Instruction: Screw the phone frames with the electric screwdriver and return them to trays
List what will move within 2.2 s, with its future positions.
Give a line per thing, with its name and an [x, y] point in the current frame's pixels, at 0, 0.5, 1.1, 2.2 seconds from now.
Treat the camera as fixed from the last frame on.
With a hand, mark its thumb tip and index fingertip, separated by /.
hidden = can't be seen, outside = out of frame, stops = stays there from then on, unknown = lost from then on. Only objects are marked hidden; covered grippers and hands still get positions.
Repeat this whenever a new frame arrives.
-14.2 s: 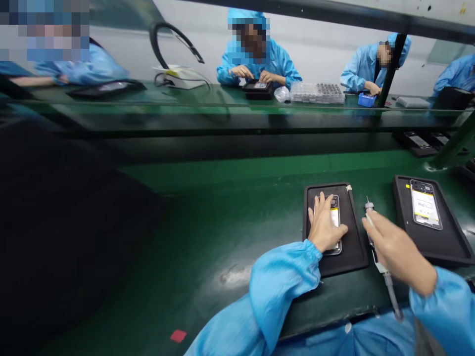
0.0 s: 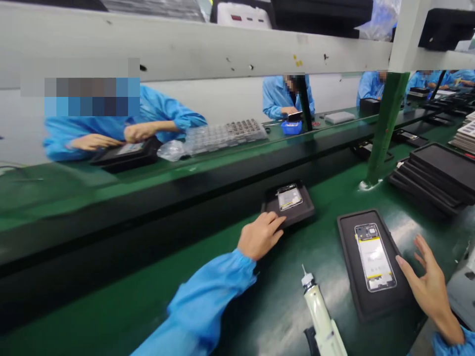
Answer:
black foam tray: [289, 204] outside outside outside
phone frame: [289, 197] [253, 332] [260, 344] [260, 344]
left hand: [279, 228]/[286, 220] outside outside [282, 333]/[250, 303]
right hand: [402, 257]/[419, 234] [356, 293]/[370, 249] [340, 342]/[334, 316] outside

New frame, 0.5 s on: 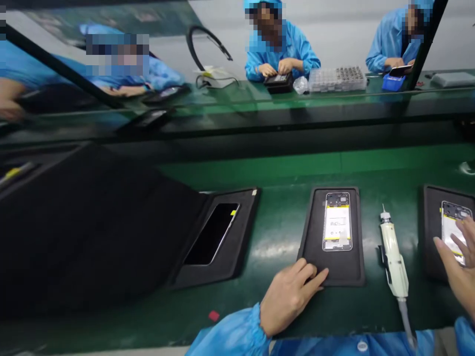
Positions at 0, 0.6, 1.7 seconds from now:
black foam tray: [334, 237] [331, 247] [331, 247]
phone frame: [337, 221] [338, 230] [338, 230]
left hand: [320, 281]/[327, 271] [294, 239]/[297, 232] [354, 233]/[337, 204]
right hand: [438, 244]/[465, 220] [405, 265]/[403, 247] [364, 273]/[360, 255]

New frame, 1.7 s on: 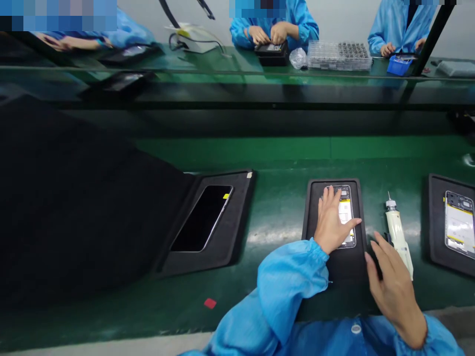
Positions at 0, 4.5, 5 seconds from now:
phone frame: [460, 223] [460, 223] outside
right hand: [372, 258]/[368, 241] [452, 258]/[474, 244] outside

